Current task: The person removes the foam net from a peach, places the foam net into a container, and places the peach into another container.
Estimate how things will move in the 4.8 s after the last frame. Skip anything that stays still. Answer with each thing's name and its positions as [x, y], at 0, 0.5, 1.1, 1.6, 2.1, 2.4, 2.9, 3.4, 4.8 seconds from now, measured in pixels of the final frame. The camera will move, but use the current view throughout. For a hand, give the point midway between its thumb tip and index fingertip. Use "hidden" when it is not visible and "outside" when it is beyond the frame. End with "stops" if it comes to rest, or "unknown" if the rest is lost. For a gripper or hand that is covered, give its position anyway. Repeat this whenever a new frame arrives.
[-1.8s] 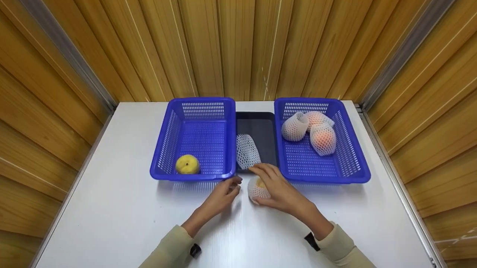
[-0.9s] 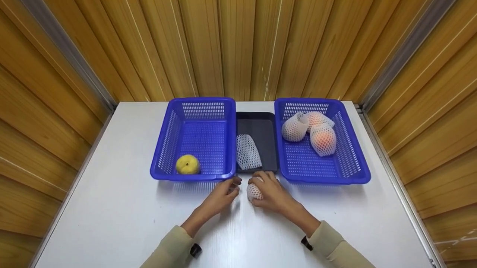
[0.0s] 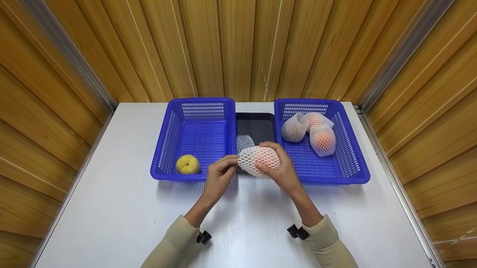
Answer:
pink and cream peach: [266, 160] [265, 160] [267, 160] [268, 159] [264, 159] [262, 160] [260, 160] [243, 154] [205, 146]
white foam net: [259, 161] [257, 162] [260, 161] [261, 162] [259, 162] [260, 162] [262, 161] [264, 157] [260, 138]
left hand: [246, 166] [258, 170] [261, 169] [266, 168] [262, 168] [262, 169] [260, 167] [247, 156] [209, 148]
right hand: [263, 157] [262, 157] [265, 156] [266, 155] [265, 156] [267, 156] [270, 156] [280, 154] [271, 144]

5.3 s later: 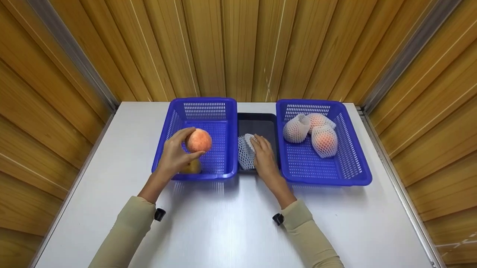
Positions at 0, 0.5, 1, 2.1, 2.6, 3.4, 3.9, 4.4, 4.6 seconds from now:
pink and cream peach: [199, 141] [199, 139] [202, 126] [190, 143] [188, 147] [196, 147] [210, 142] [202, 143] [202, 143]
left hand: [204, 144] [204, 141] [207, 128] [194, 147] [193, 152] [202, 147] [211, 147] [240, 155] [252, 157]
right hand: [258, 148] [253, 159] [253, 155] [254, 159] [255, 163] [271, 153] [306, 132] [320, 123] [320, 124]

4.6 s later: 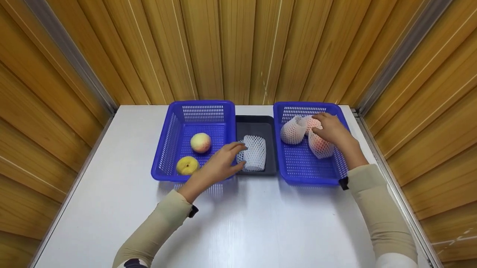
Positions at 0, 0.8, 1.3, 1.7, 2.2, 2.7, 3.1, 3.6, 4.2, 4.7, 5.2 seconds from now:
red and cream peach: [321, 144] [321, 144] [321, 145] [324, 148] [323, 148] [321, 148] [320, 147] [319, 146] [317, 146] [322, 128] [316, 125]
white foam net: [321, 146] [321, 146] [321, 146] [322, 149] [322, 149] [319, 148] [318, 148] [318, 147] [316, 147] [321, 131] [313, 127]
left hand: [251, 158] [280, 163] [285, 162] [287, 163] [288, 164] stops
right hand: [317, 125] [314, 135] [318, 141] [320, 144] [319, 146] [320, 145] [319, 147] [316, 139] [314, 138] [319, 124] [314, 124]

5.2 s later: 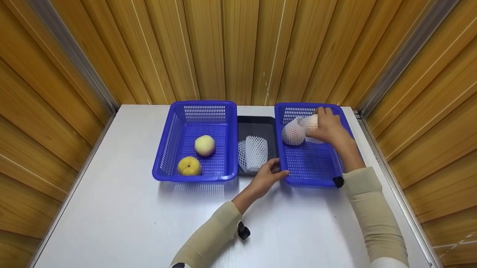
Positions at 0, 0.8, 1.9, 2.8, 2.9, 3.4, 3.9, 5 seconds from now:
red and cream peach: [317, 127] [306, 140] [280, 158] [256, 180] [255, 184] [251, 191] [251, 188] [249, 192]
white foam net: [315, 128] [304, 141] [278, 159] [254, 181] [252, 185] [249, 192] [249, 185] [247, 192]
left hand: [290, 168] [290, 168] [274, 177] [246, 190] [243, 190] [238, 192] stops
right hand: [315, 126] [305, 139] [279, 159] [255, 182] [253, 186] [249, 191] [247, 181] [246, 193]

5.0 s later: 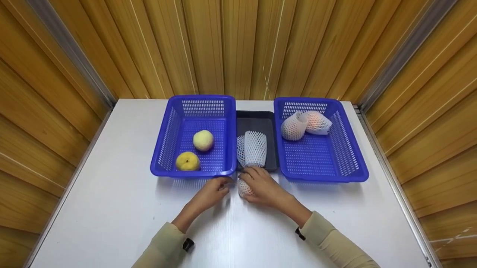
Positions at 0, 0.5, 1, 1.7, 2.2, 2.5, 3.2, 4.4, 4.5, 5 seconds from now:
red and cream peach: [248, 187] [248, 186] [251, 176] [263, 156] [266, 153] [264, 154] [259, 156] [254, 157] [254, 158] [249, 158]
white foam net: [246, 187] [246, 187] [248, 177] [258, 157] [259, 155] [256, 155] [251, 157] stops
left hand: [235, 188] [235, 187] [238, 190] [247, 183] [246, 168] [247, 163] [252, 165] [251, 164] [251, 164] [247, 162]
right hand: [245, 188] [246, 188] [248, 177] [260, 154] [263, 150] [262, 150] stops

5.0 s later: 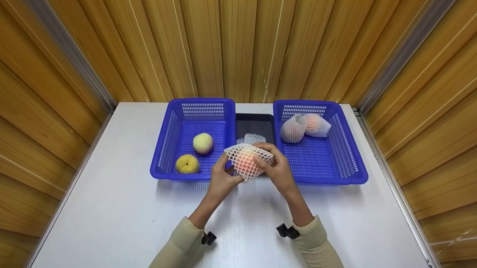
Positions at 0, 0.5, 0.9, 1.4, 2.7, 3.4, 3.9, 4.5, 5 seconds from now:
red and cream peach: [248, 160] [244, 161] [241, 161] [237, 157] [219, 155] [211, 149] [209, 144] [208, 138] [211, 142]
white foam net: [248, 160] [246, 160] [244, 160] [245, 156] [257, 134] [253, 125] [252, 116] [248, 121] [245, 127]
left hand: [246, 165] [244, 163] [243, 163] [238, 161] [223, 157] [216, 151] [215, 146] [214, 139] [218, 144]
right hand: [258, 155] [259, 157] [259, 159] [265, 154] [277, 136] [274, 126] [273, 120] [265, 123] [257, 135]

